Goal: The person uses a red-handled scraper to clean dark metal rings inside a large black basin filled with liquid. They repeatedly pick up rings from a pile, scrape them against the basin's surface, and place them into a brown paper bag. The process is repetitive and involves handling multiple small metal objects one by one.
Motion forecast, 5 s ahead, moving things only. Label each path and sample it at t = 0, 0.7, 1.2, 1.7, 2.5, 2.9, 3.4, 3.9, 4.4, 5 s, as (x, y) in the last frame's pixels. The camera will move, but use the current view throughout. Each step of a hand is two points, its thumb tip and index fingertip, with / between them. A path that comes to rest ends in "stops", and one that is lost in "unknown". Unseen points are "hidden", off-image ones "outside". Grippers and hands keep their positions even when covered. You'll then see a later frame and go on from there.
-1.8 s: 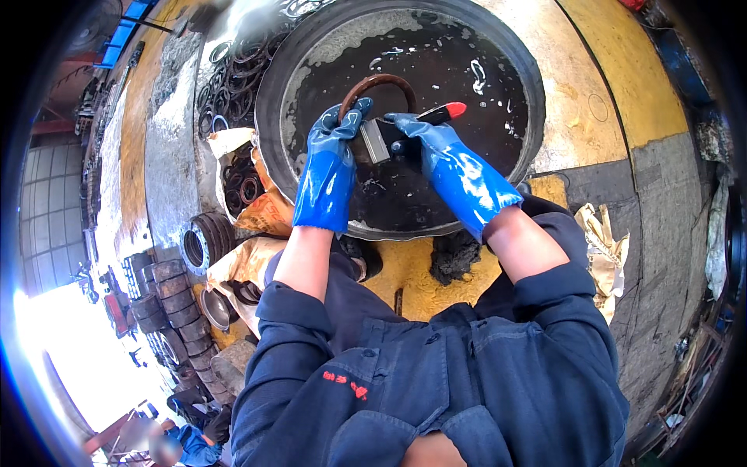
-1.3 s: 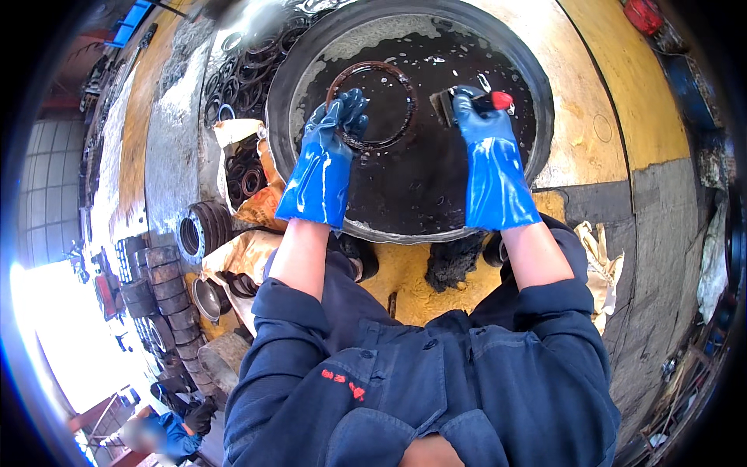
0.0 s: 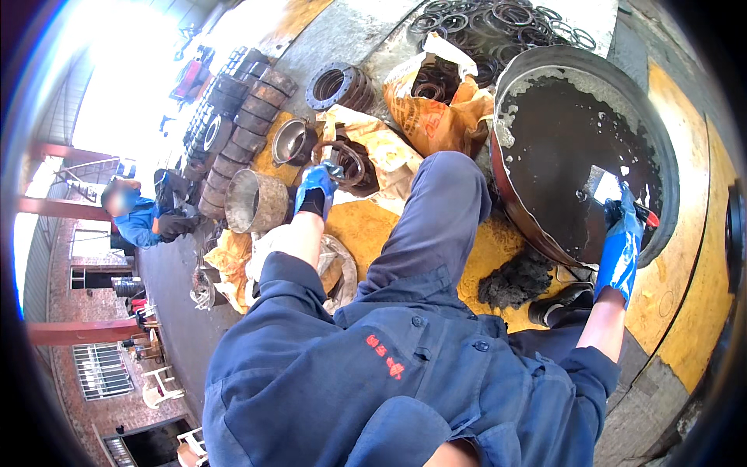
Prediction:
red-tipped flat brush: (619, 197) (625, 192) (645, 204) (650, 207) (651, 201) (654, 202) (650, 198) (632, 208) (608, 158) (604, 189)
dark brown metal ring: hidden hidden hidden hidden hidden (567, 215) (553, 207) (586, 181) (564, 149) (568, 162)
left hand: (326, 163)/(334, 161) (333, 116)/(341, 116) (565, 119)/(549, 104) (585, 135)/(575, 141) (578, 211)/(582, 187) (577, 219)/(584, 192) (552, 194)/(566, 195) (585, 164)/(577, 152) (556, 133)/(559, 133) (564, 149)/(561, 150)
right hand: (627, 191)/(622, 190) (635, 189)/(630, 185) (651, 203)/(643, 197) (641, 260)/(633, 253) (650, 205)/(641, 201) (651, 206)/(641, 203) (649, 202)/(638, 200) (637, 195)/(627, 197) (600, 148)/(597, 137) (602, 179)/(598, 178)

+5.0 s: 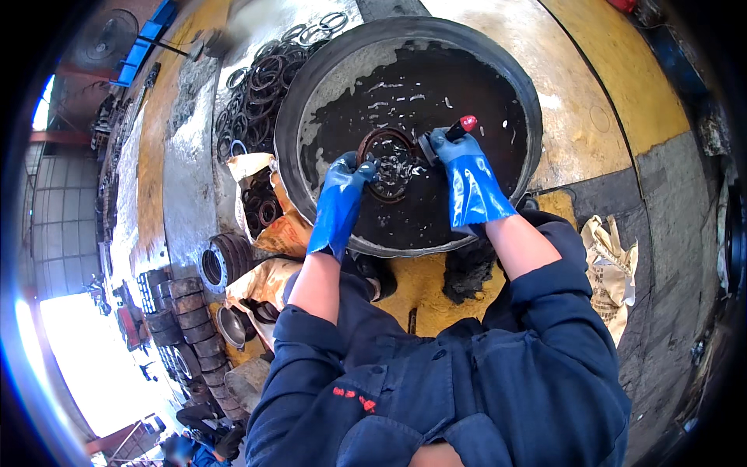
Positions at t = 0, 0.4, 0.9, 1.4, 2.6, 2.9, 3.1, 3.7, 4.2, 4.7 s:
red-tipped flat brush: (444, 138) (416, 129) (415, 125) (429, 157) (420, 145) (414, 160) (440, 143) (424, 168) (401, 151) (423, 156)
dark brown metal ring: (389, 165) (394, 164) (382, 162) (375, 151) (390, 146) (385, 143) (366, 130) (399, 164) (380, 169) (370, 156)
left hand: (373, 162)/(375, 161) (377, 165)/(379, 158) (365, 157)/(367, 155) (364, 151)/(361, 143) (375, 152)/(370, 145) (368, 152)/(365, 144) (350, 148)/(350, 139) (401, 177)/(399, 150) (360, 154)/(367, 147) (356, 146)/(357, 137)
right hand: (432, 133)/(430, 135) (399, 124)/(394, 119) (400, 128)/(398, 112) (415, 154)/(417, 158) (417, 148)/(417, 141) (411, 144)/(405, 152) (423, 136)/(431, 141) (431, 165)/(427, 156) (390, 156)/(379, 141) (415, 152)/(417, 152)

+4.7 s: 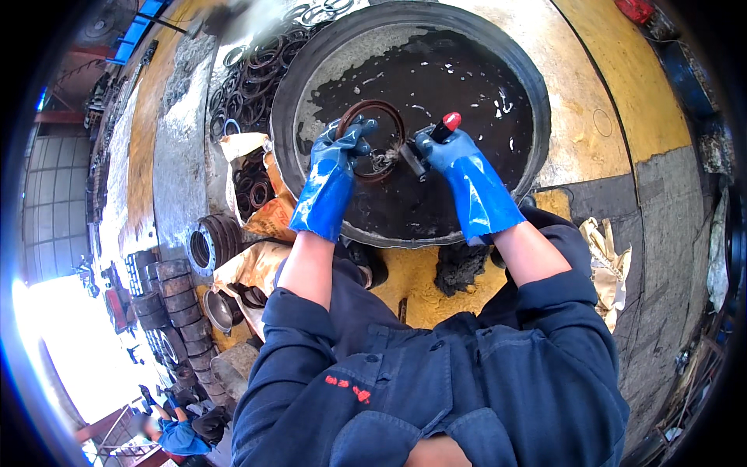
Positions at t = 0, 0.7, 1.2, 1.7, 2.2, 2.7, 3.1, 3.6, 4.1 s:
red-tipped flat brush: (426, 145) (425, 118) (414, 135) (416, 157) (421, 148) (433, 144) (429, 153) (429, 118) (462, 133)
dark brown metal ring: (371, 140) (377, 141) (379, 138) (389, 138) (392, 137) (382, 120) (402, 146) (395, 139) (382, 143)
left hand: (358, 129)/(359, 120) (363, 132)/(366, 120) (376, 132)/(375, 121) (382, 133)/(384, 123) (385, 132)/(386, 123) (342, 117)/(349, 105) (401, 149)/(398, 123) (373, 150)/(375, 140) (361, 129)/(366, 121)
right hand: (418, 139)/(420, 140) (418, 121)/(414, 109) (407, 136)/(404, 120) (407, 147)/(405, 146) (406, 149)/(408, 147) (419, 131)/(421, 135) (433, 152)/(430, 141) (428, 101)/(420, 101) (454, 120)/(455, 129)

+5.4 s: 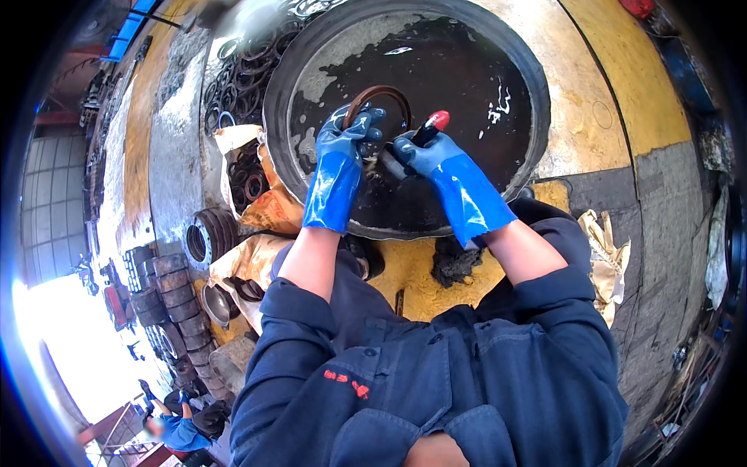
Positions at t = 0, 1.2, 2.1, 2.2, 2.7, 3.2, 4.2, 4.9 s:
red-tipped flat brush: (412, 144) (404, 141) (434, 128) (431, 131) (424, 114) (422, 107) (414, 134) (454, 113)
dark brown metal ring: (377, 121) (380, 126) (395, 140) (392, 139) (391, 143) (389, 140) (376, 142) (388, 124)
left hand: (368, 116)/(367, 105) (372, 121)/(370, 108) (379, 132)/(370, 126) (376, 132)/(375, 130) (377, 143)/(383, 136) (380, 139)/(385, 131) (369, 130)/(380, 135) (358, 124)/(368, 125)
right hand: (395, 144)/(397, 145) (390, 152)/(400, 150) (408, 139)/(411, 138) (407, 142)/(409, 141) (403, 117)/(400, 109) (415, 103)/(408, 101) (403, 128)/(398, 136) (452, 117)/(455, 110)

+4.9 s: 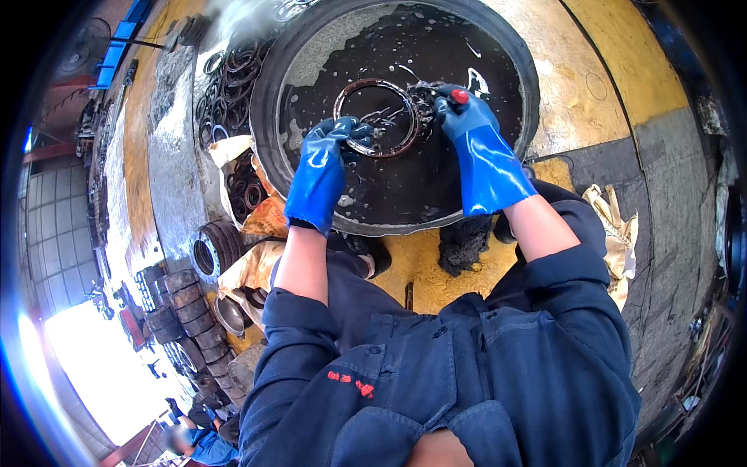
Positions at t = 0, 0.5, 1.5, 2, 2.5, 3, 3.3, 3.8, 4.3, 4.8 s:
red-tipped flat brush: (444, 99) (449, 82) (405, 140) (411, 129) (427, 125) (430, 128) (438, 105) (416, 123) (407, 116) (449, 142)
dark brown metal ring: (376, 118) (389, 120) (382, 123) (379, 109) (382, 93) (398, 130) (368, 117) (380, 108) (370, 103) (331, 98)
left hand: (345, 121)/(356, 121) (370, 120)/(373, 122) (371, 128)/(364, 121) (361, 120)/(358, 115) (357, 116)/(362, 116) (378, 145)/(379, 128) (349, 121)/(342, 121) (363, 120)/(355, 115) (353, 114)/(350, 117) (310, 111)/(321, 108)
right hand: (442, 103)/(445, 96) (445, 85)/(441, 89) (407, 118)/(389, 103) (409, 111)/(404, 124) (408, 111)/(414, 116) (426, 128)/(422, 116) (424, 112)/(427, 102) (404, 116)/(405, 114) (404, 120)/(402, 110) (437, 145)/(431, 131)

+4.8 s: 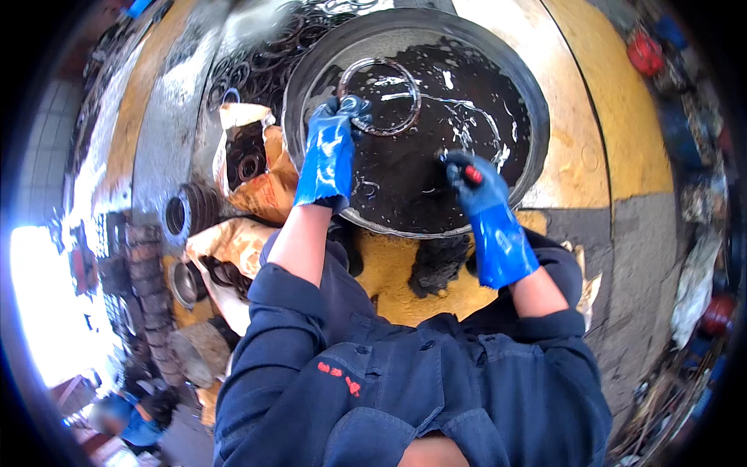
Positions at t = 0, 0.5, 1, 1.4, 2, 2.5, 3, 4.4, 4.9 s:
red-tipped flat brush: (462, 169) (475, 180) (475, 169) (483, 168) (475, 175) (454, 178) (471, 138) (470, 127) (428, 133)
dark brown metal ring: (378, 97) (331, 73) (237, 283) (241, 291) hidden hidden hidden hidden hidden
left hand: (356, 101)/(364, 102) (319, 95)/(318, 88) (235, 297)/(238, 291) (240, 300)/(243, 296) (229, 280)/(228, 272) (207, 254)/(212, 241) (397, 158)/(379, 129) (375, 155)/(369, 150) (385, 158)/(385, 152)
right hand: (451, 169)/(450, 156) (461, 180)/(460, 170) (462, 171)/(460, 164) (468, 171)/(467, 163) (466, 179)/(466, 169) (446, 180)/(451, 171) (475, 131)/(476, 135) (462, 119)/(453, 124) (418, 129)/(410, 130)

